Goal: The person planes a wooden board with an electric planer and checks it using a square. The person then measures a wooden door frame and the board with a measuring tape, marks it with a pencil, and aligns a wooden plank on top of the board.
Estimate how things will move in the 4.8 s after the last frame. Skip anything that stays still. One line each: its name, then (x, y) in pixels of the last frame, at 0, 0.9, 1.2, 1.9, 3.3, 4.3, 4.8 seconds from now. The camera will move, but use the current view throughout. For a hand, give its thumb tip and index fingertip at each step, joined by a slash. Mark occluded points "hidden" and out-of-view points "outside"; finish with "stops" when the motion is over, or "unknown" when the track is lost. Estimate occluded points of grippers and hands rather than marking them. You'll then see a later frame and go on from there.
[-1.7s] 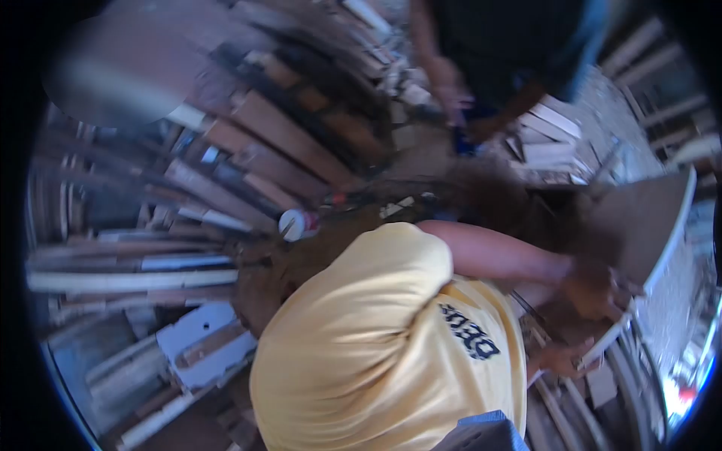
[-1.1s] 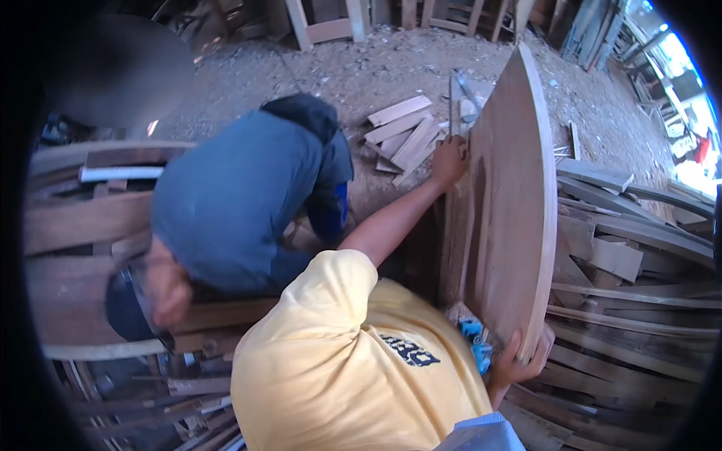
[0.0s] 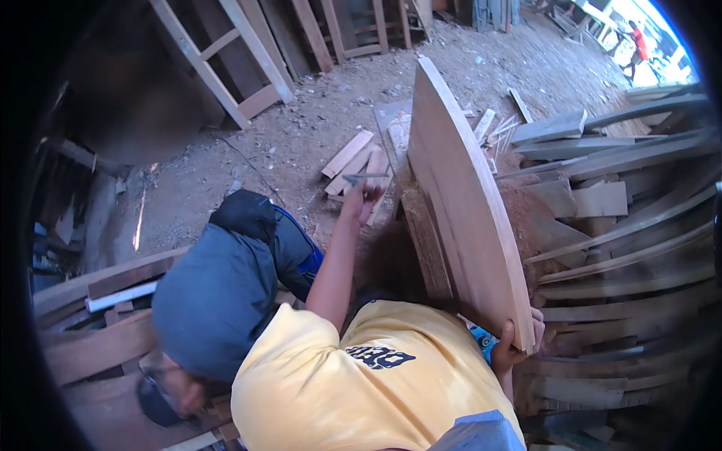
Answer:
wide wooden board: (465, 203) (471, 201) (478, 237) (482, 195) (464, 184) (463, 214) (471, 207)
metal try square: (363, 178) (435, 58) (519, 87) (465, 50) (315, 275) (333, 223) (362, 184)
left hand: (365, 180)/(366, 179) (381, 107)/(376, 110) (455, 113)/(445, 118) (424, 65)/(419, 69) (314, 274)/(308, 276) (333, 235)/(329, 235) (356, 204)/(351, 204)
right hand: (510, 321)/(521, 313) (491, 133)/(523, 121) (488, 148)/(521, 139) (503, 161)/(533, 148) (473, 113)/(513, 90) (506, 307)/(534, 294) (503, 334)/(527, 327)

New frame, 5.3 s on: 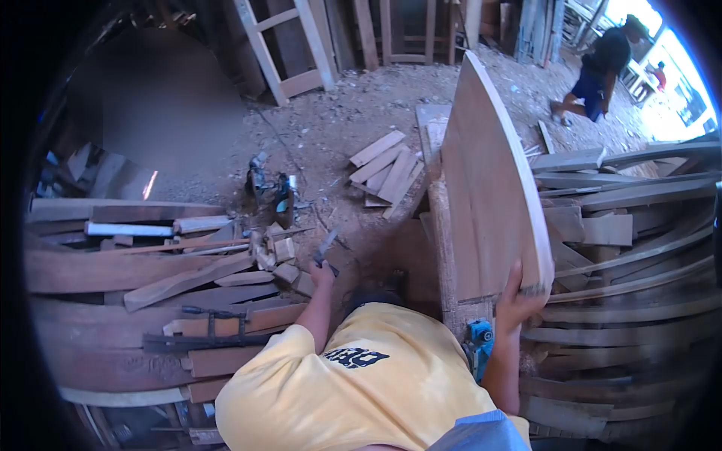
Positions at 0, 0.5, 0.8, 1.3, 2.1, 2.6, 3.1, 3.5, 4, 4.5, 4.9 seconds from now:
wide wooden board: (492, 186) (477, 193) (468, 191) (461, 192) (465, 223) (470, 225) (483, 192) (486, 195) (486, 191) (495, 202) (491, 207)
metal try square: (325, 248) (314, 298) (321, 299) (324, 297) (329, 296) (329, 293) (332, 284) (333, 286) (337, 290) (334, 289) (318, 250)
left hand: (327, 261)/(322, 259) (313, 310)/(310, 308) (317, 310)/(314, 312) (321, 308)/(316, 309) (326, 307)/(322, 310) (325, 305)/(321, 307) (327, 296)/(324, 297) (327, 298)/(323, 297) (334, 300)/(328, 301) (328, 299)/(323, 300) (332, 253)/(312, 239)
right hand: (517, 261)/(535, 254) (510, 142)/(533, 131) (503, 126)/(529, 114) (497, 123)/(530, 111) (485, 119)/(520, 119) (490, 122)/(524, 126) (517, 132)/(549, 132) (520, 133)/(555, 132) (527, 136)/(557, 138) (523, 161)/(549, 154) (509, 251)/(529, 232)

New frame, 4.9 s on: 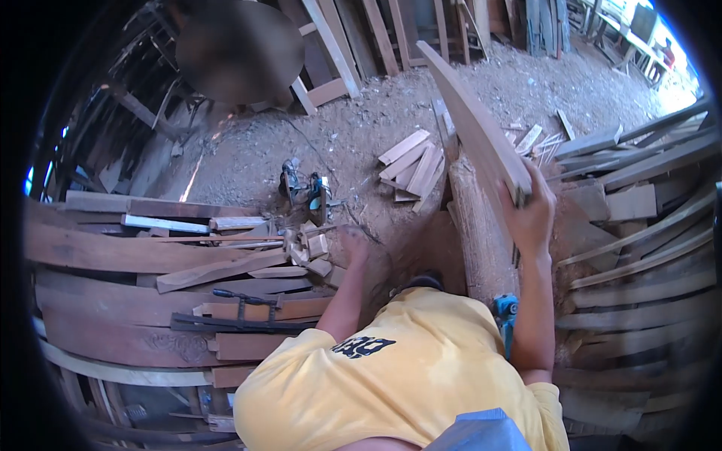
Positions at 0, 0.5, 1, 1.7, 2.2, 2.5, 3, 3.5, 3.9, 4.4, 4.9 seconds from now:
wide wooden board: (479, 141) (448, 203) (449, 223) (440, 228) (441, 233) (451, 234) (475, 256) (478, 249) (479, 248) (490, 244) (495, 235)
metal try square: (344, 228) hidden hidden hidden hidden hidden hidden hidden hidden hidden (435, 222)
blue electric planer: (505, 316) (505, 316) (516, 327) (505, 409) stops
left hand: (358, 231)/(339, 218) (407, 166)/(411, 173) (388, 186)/(395, 195) (386, 217)/(396, 224) unknown
right hand: (505, 181)/(521, 161) (459, 289)/(452, 269) (514, 341)/(526, 344) (517, 319)/(538, 312) (507, 219)/(526, 229) (522, 237)/(537, 251) (533, 278)/(550, 286) (480, 264)/(493, 250) (480, 265)/(494, 249) (514, 348)/(536, 345) (501, 449)/outside

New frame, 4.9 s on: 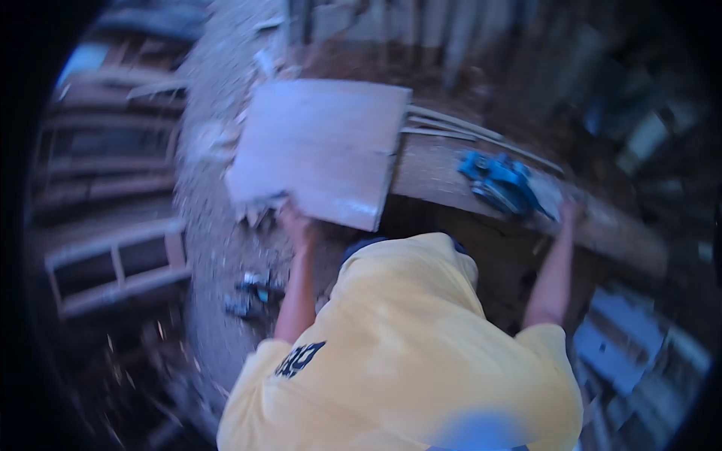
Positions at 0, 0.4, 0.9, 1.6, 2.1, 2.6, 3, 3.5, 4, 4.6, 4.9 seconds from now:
metal try square: (259, 207) (442, 174) (427, 187) hidden hidden hidden hidden hidden hidden hidden hidden
green tape measure with yellow blade: (579, 202) (580, 201) (598, 182) (266, 145) (202, 167) (165, 183) (131, 266) (111, 262) (92, 253) stops
left hand: (301, 208)/(288, 197) (414, 201)/(433, 189) (342, 198)/(319, 188) (221, 233)/(225, 230) (209, 326)/(215, 322) (161, 272)/(165, 270) (135, 268)/(139, 264) (120, 286)/(122, 285) (107, 290)/(108, 288) stops
right hand: (561, 191)/(578, 190) (571, 202)/(585, 197) (595, 175)/(598, 185) (261, 148)/(271, 134) (255, 141)/(270, 128) (168, 188)/(171, 178) (132, 270)/(127, 267) (115, 260)/(115, 259) (94, 248)/(95, 246) stops

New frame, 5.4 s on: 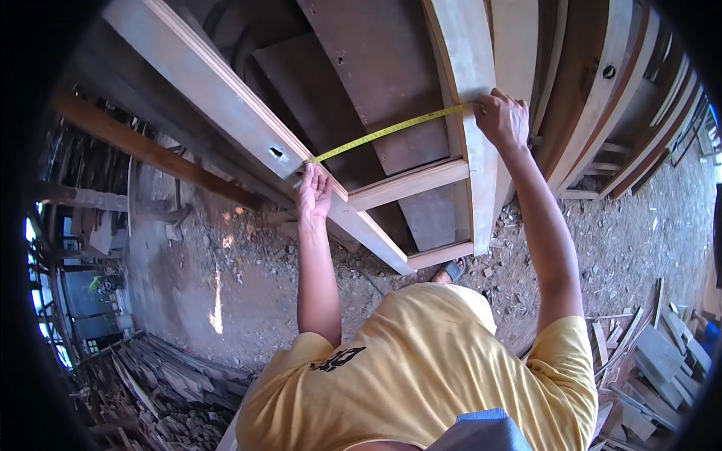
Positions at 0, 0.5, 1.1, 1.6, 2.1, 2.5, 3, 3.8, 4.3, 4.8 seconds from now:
green tape measure with yellow blade: (482, 107) (480, 106) (480, 106) (480, 104) (478, 108) (479, 107) (481, 104) (469, 238) (452, 407) (437, 450)
left hand: (306, 165)/(311, 164) (305, 165)/(311, 163) (306, 163)/(311, 161) (305, 164)/(311, 163) (305, 165)/(311, 163) (305, 165)/(311, 164) (306, 165)/(311, 162) (320, 161)/(330, 155) (437, 315)/(438, 316) (481, 355)/(478, 351)
right hand: (478, 104)/(483, 105) (481, 104)/(483, 107) (482, 106)/(480, 104) (482, 105)/(480, 103) (483, 103)/(481, 104) (482, 103)/(481, 103) (481, 104)/(477, 100) (465, 238)/(467, 237) (448, 404)/(452, 402) (447, 450)/(444, 447)

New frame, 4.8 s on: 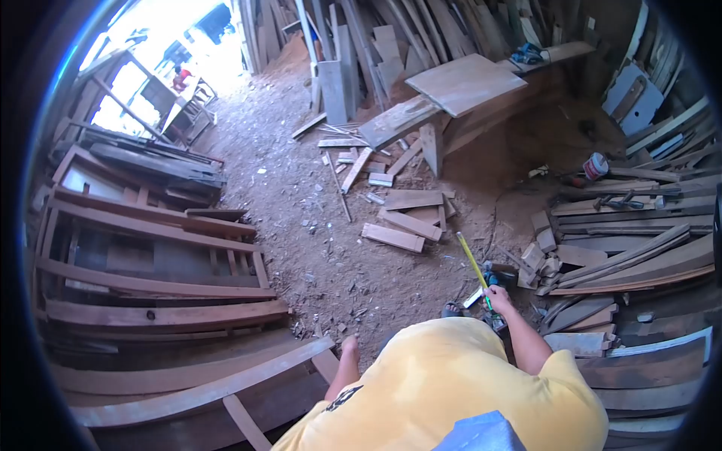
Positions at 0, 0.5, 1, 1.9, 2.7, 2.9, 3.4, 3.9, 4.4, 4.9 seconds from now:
green tape measure with yellow blade: (490, 300) (468, 203) (475, 141) (486, 68) (489, 68) (480, 61) (466, 60) stops
black pencil: hidden hidden hidden hidden hidden hidden hidden (502, 38) (505, 68) (504, 68)
left hand: (357, 332)/(359, 335) (465, 193)/(466, 190) (480, 142)/(480, 147) (488, 71)/(485, 72) (492, 68)/(489, 69) (483, 64)/(481, 66) (472, 61)/(467, 61) stops
right hand: (483, 289)/(481, 295) (471, 187)/(468, 189) (509, 136)/(510, 135) (518, 90)/(518, 93) (523, 89)/(524, 92) (525, 85)/(526, 89) (522, 15)/(521, 16) (504, 36)/(505, 35) (499, 67)/(499, 67) (498, 66)/(499, 67)

